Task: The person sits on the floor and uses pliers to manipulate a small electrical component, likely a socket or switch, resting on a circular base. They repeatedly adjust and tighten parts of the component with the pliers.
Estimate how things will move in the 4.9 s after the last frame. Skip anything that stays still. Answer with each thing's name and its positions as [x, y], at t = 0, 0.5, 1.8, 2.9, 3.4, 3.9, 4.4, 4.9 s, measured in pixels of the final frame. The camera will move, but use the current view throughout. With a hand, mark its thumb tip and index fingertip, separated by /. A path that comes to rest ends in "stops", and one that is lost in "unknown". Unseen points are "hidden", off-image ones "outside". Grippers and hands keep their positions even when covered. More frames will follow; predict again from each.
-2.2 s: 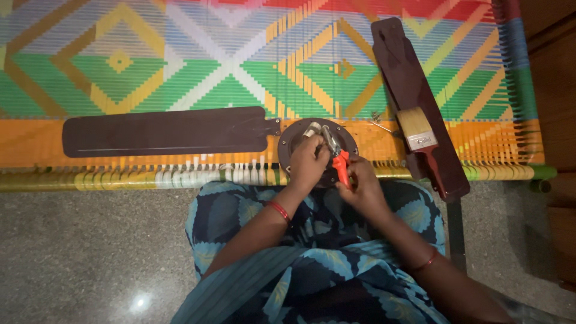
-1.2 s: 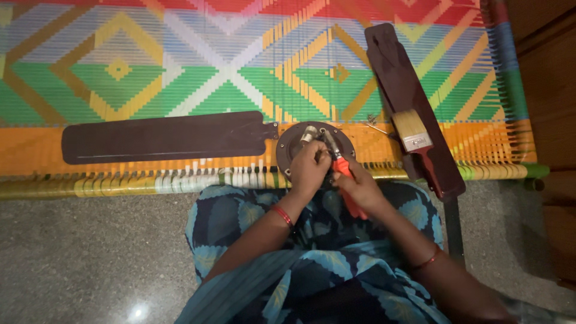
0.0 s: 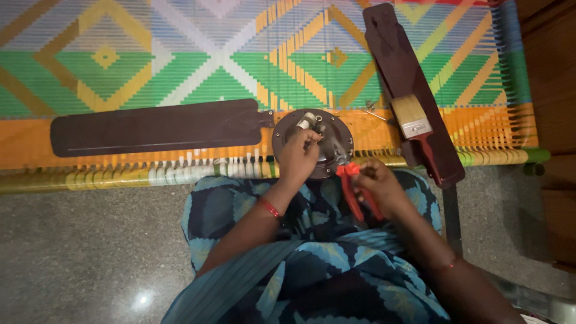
red-handled pliers: [348, 171] [363, 167] [354, 160] [347, 159] [346, 160] [345, 162] stops
left hand: [315, 141]/[316, 136] [318, 136]/[317, 132] [320, 131]/[319, 127] [320, 132]/[318, 132] [322, 136]/[319, 135] [322, 136]/[318, 137] [321, 135]/[319, 136] [322, 141]/[320, 136]
right hand: [354, 178]/[360, 169] [369, 176]/[364, 178] [358, 176]/[362, 173] [351, 172]/[358, 170] [350, 173]/[355, 173] [350, 175]/[353, 174] [345, 172]/[350, 173] [338, 177]/[345, 169]

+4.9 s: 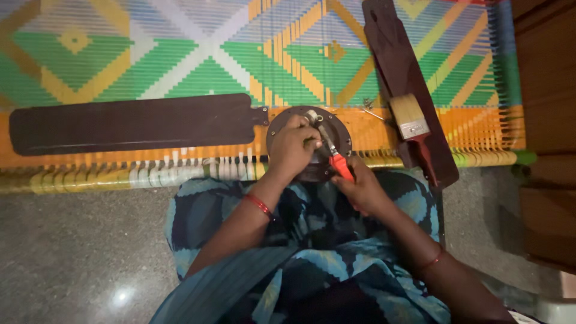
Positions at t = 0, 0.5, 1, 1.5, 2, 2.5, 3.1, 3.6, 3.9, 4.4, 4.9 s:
red-handled pliers: [339, 165] [334, 168] [337, 169] [340, 171] [339, 164] [367, 162] [368, 169] [377, 165] [378, 161] [377, 158] [374, 159]
left hand: [320, 143]/[318, 138] [320, 144]/[317, 137] [317, 143]/[315, 142] [317, 141]/[318, 138] [317, 140]/[319, 141] [318, 142]/[320, 138] [315, 144]/[318, 141] [315, 153]/[310, 139] [309, 148]/[307, 135] [302, 141]/[304, 134] [295, 139]/[286, 131]
right hand: [336, 181]/[343, 172] [325, 174]/[328, 167] [327, 174]/[335, 153] [327, 175]/[334, 147] [334, 171]/[345, 148] [356, 168]/[364, 150] [366, 175]/[369, 160] [367, 168]/[378, 154] [365, 163]/[379, 150] [362, 161]/[379, 149] [363, 163]/[374, 146]

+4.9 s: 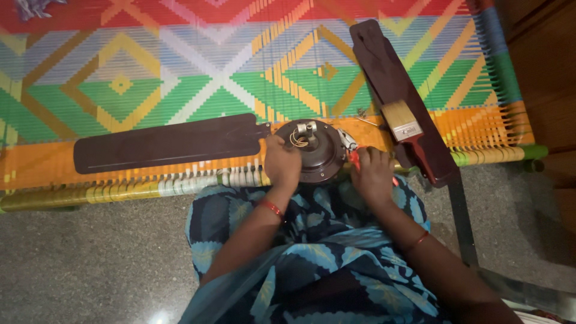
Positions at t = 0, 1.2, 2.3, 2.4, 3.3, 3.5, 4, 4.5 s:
red-handled pliers: [356, 158] [359, 141] [361, 131] stops
left hand: [290, 148]/[282, 142] [311, 140]/[313, 136] [312, 131]/[311, 127] [311, 131]/[311, 127] [307, 136]/[308, 131] stops
right hand: [354, 166]/[361, 150] [356, 148]/[366, 138] [323, 141]/[320, 138] [321, 140]/[319, 138] [317, 146]/[319, 142] [316, 139]/[319, 135] [319, 139]/[316, 139] [318, 144]/[316, 145]

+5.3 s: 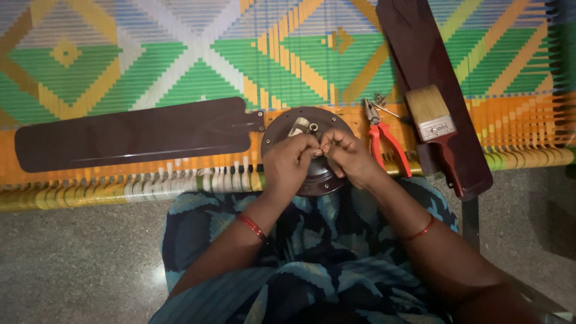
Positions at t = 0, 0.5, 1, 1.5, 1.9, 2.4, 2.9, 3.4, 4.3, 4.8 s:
left hand: [314, 147]/[315, 142] [313, 158]/[311, 154] [306, 163]/[310, 163] [305, 162]/[302, 156] [302, 158]/[299, 153] [305, 159]/[301, 154] [306, 158]/[300, 153] [300, 157]/[297, 152] [305, 159]/[305, 156] [307, 159]/[305, 156]
right hand: [324, 145]/[324, 148] [322, 155]/[323, 149] [317, 167]/[312, 155] [310, 162]/[310, 154] [312, 156]/[311, 151] stops

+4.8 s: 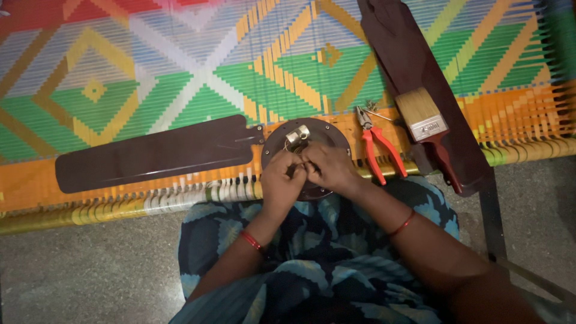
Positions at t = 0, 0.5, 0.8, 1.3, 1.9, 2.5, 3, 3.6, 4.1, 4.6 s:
left hand: [301, 166]/[298, 163] [301, 166]/[299, 164] [302, 165]/[300, 163] [299, 162]/[300, 153] [304, 157]/[301, 152] [308, 153]/[303, 150] [309, 156]/[306, 153] [308, 156]/[307, 154] [301, 170]/[305, 157] [308, 156]/[309, 153]
right hand: [305, 164]/[305, 156] [306, 167]/[307, 157] [312, 166]/[311, 157] [311, 160]/[311, 157] [310, 165]/[313, 152] [313, 157]/[314, 149] [317, 157]/[319, 151] [320, 157]/[320, 150] [315, 172]/[317, 169] [325, 157]/[325, 155]

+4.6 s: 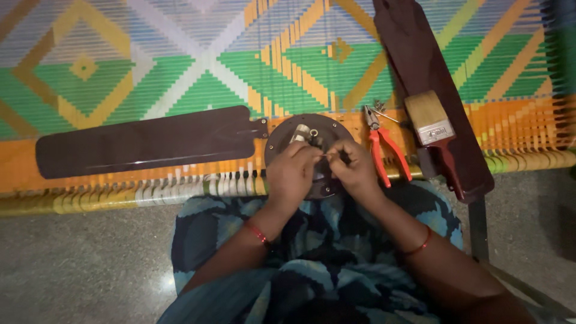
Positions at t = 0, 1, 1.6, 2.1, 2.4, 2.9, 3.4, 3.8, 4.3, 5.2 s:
right hand: [331, 158]/[332, 156] [328, 159]/[328, 152] [326, 169]/[324, 160] [329, 156]/[327, 158] [331, 152]/[324, 148] [328, 161]/[323, 151] [329, 159]/[328, 152] [334, 152]/[332, 146] [328, 156]/[327, 153] [330, 157]/[327, 155]

